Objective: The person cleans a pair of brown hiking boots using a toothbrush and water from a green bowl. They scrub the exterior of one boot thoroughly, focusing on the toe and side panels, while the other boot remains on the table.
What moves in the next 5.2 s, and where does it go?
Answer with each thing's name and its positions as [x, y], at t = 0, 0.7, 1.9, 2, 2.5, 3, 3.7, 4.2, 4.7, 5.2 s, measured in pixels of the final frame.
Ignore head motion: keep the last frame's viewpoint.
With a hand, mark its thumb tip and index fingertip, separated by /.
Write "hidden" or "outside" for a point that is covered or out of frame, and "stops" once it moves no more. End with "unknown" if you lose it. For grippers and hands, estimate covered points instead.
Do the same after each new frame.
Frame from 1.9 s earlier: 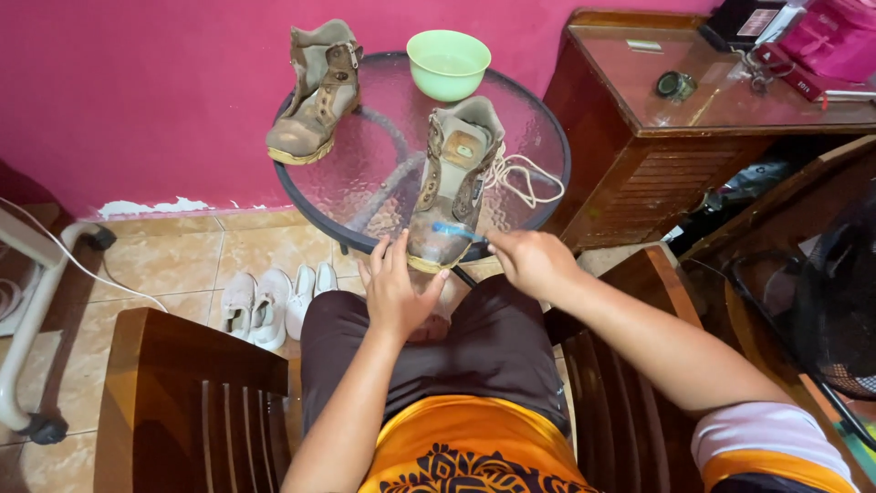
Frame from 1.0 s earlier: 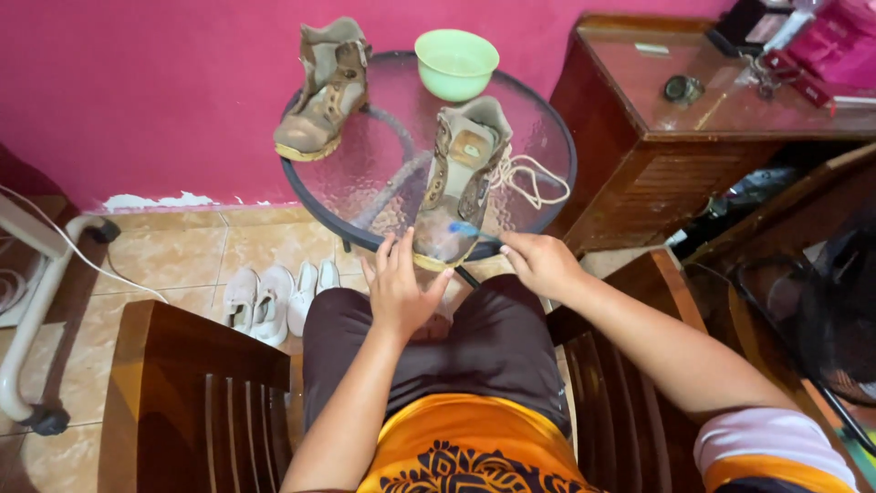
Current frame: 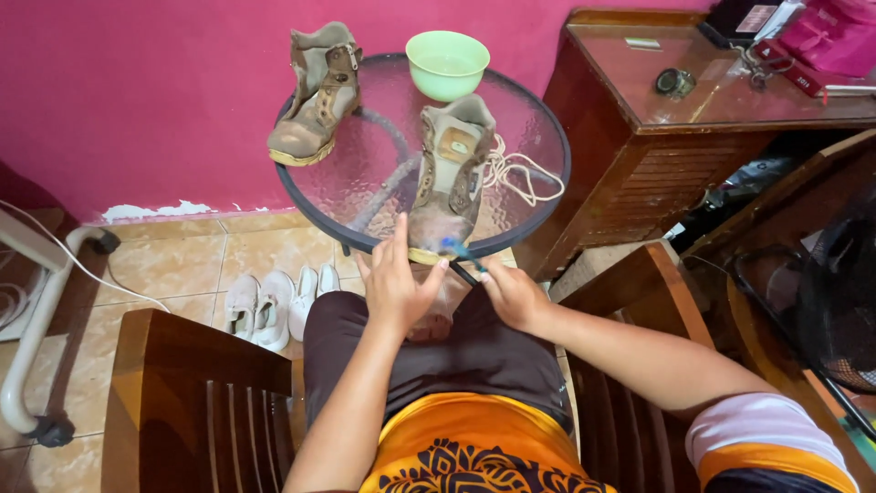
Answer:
blue toothbrush: [469, 257] [484, 231] [484, 240] [497, 227] [481, 239] [468, 250] [469, 245] [468, 242] [478, 214] [471, 203]
left hand: [446, 269]/[404, 219] [451, 257]/[414, 220] [455, 278]/[430, 231] stops
right hand: [483, 275]/[476, 266] [499, 253]/[492, 238] [506, 252]/[497, 244] [520, 238]/[514, 233] [507, 254]/[496, 247] [496, 260]/[480, 248] [497, 259]/[484, 247] [502, 268]/[494, 253] [525, 243]/[504, 217] [502, 212]/[494, 213]

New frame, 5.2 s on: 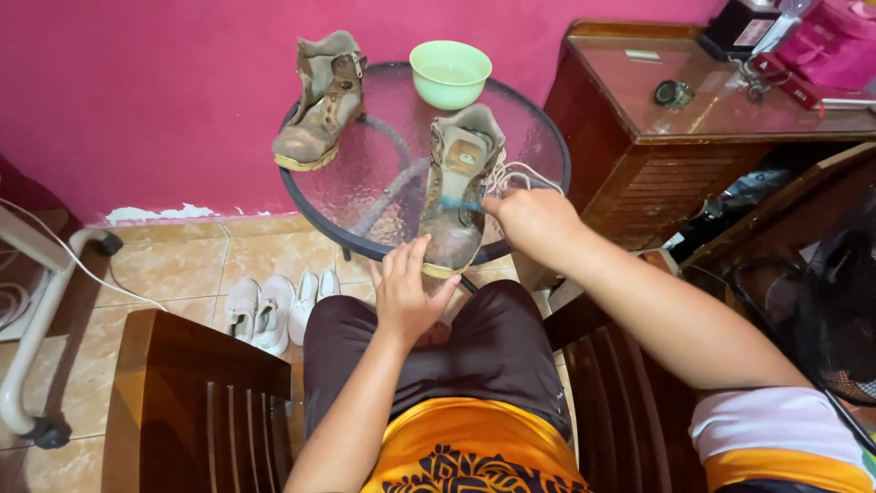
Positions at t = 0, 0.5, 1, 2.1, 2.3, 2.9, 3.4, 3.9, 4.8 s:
blue toothbrush: [474, 207] [464, 217] [478, 205] [522, 221] [514, 213] [512, 215] [515, 211] [516, 228] [531, 212]
brown hiking boot: [457, 192] [458, 191] [458, 192] [480, 194] [481, 192] [470, 197] [461, 197] [474, 191] [481, 189]
left hand: [458, 280]/[429, 237] [459, 279]/[430, 236] [458, 279]/[429, 237] [483, 204]/[446, 136] [469, 206]/[463, 135] [445, 203]/[418, 182] [422, 204]/[404, 205] [469, 206]/[461, 200] [474, 217]/[465, 223]
right hand: [503, 216]/[496, 217] [506, 233]/[489, 224] [507, 230]/[497, 219] [558, 256]/[541, 227] [541, 274]/[530, 223] [548, 244]/[532, 232] [551, 240]/[534, 222] [551, 247]/[530, 233] [559, 252]/[550, 224]

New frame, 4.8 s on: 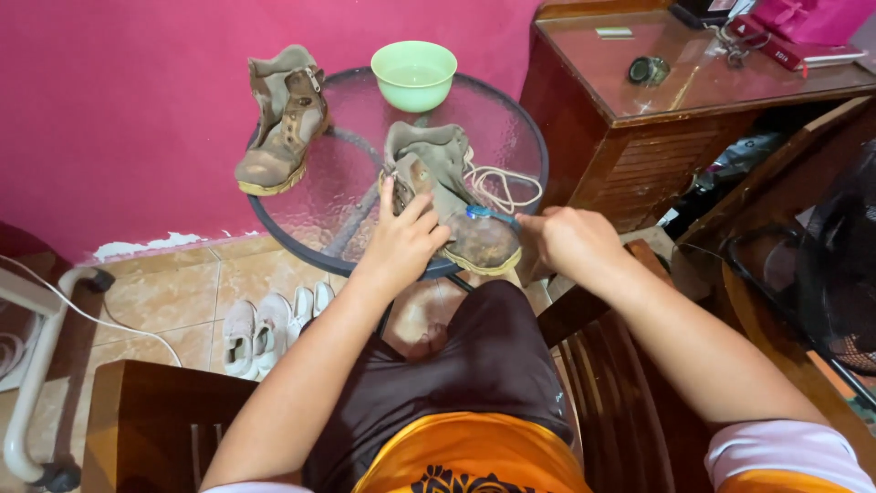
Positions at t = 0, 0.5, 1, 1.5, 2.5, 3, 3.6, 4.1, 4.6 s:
blue toothbrush: [504, 218] [469, 242] [475, 228] [495, 222] [492, 241] [499, 230] [496, 244] stops
left hand: [443, 231]/[435, 237] [446, 239]/[432, 239] [446, 235]/[433, 238] [448, 257]/[449, 229] [446, 262]/[444, 235] stops
right hand: [536, 256]/[525, 228] [510, 270]/[484, 245] [511, 257]/[495, 237] [519, 267]/[514, 234] [519, 260]/[519, 258] [519, 270]/[524, 252] [528, 260]/[524, 259] [528, 268]/[523, 258] [532, 260]/[531, 255]

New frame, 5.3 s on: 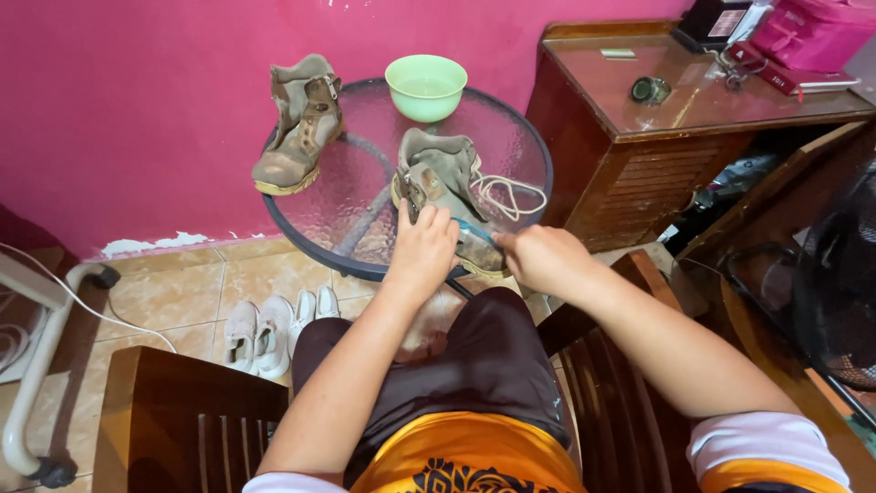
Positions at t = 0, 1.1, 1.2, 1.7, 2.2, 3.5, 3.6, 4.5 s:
blue toothbrush: [480, 233] [479, 238] [487, 241] [503, 234] [493, 242] [506, 235] [502, 228] [511, 272]
right hand: [509, 258]/[507, 255] [509, 257]/[496, 249] [526, 267]/[514, 258] [540, 259]/[537, 258] [526, 274]/[523, 264] [523, 254]/[531, 266] [519, 244]/[528, 256] [553, 283]/[546, 281]

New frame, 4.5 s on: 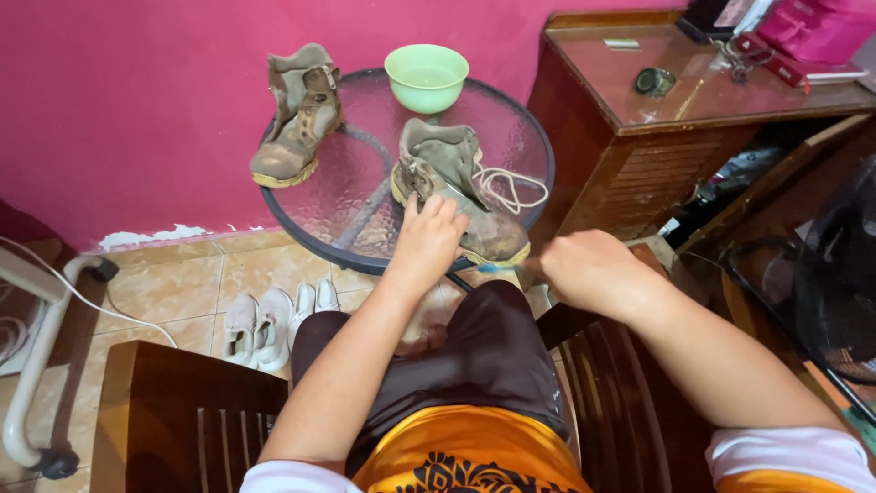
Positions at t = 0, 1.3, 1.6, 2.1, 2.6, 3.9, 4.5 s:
blue toothbrush: [512, 266] [517, 245] [492, 242] [507, 223] [525, 213] [517, 233] [531, 239]
left hand: [456, 255]/[457, 229] [462, 227]/[456, 231] [462, 230]/[457, 230] [462, 233]/[455, 230] [461, 233]/[456, 230] [465, 249]/[458, 228] [470, 248]/[459, 226]
right hand: [554, 277]/[547, 275] [565, 239]/[542, 238] [531, 240]/[512, 234] [543, 217]/[524, 213] [566, 211]/[545, 206] [553, 230]/[541, 225] [570, 235]/[555, 229]

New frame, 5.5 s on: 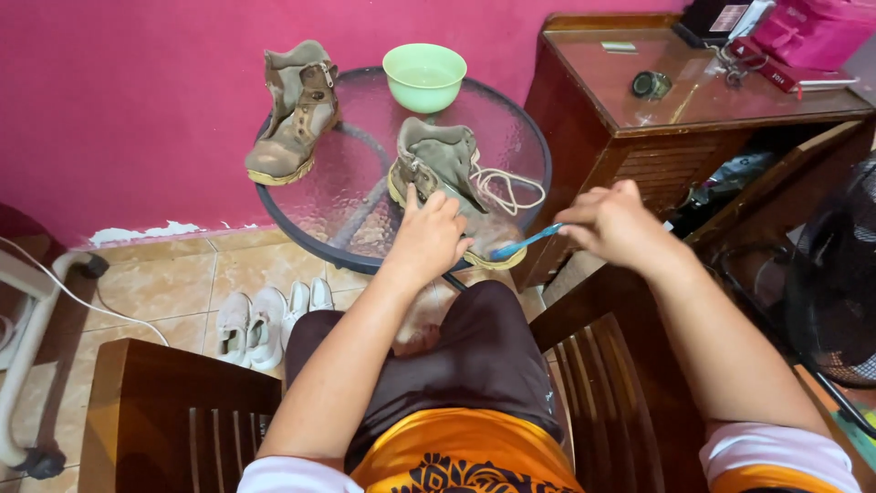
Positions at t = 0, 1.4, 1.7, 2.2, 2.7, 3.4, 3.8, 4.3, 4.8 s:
blue toothbrush: [532, 238] [539, 238] [551, 233] [546, 223] [548, 222] [542, 220] [546, 216] [543, 222] [520, 238]
right hand: [562, 234]/[556, 225] [557, 233]/[562, 224] [569, 230]/[571, 225] [564, 222]/[567, 217] [563, 220]/[573, 213] [557, 218]/[559, 217] [562, 215]/[565, 215] [551, 209]/[562, 224] [532, 216]/[546, 233]

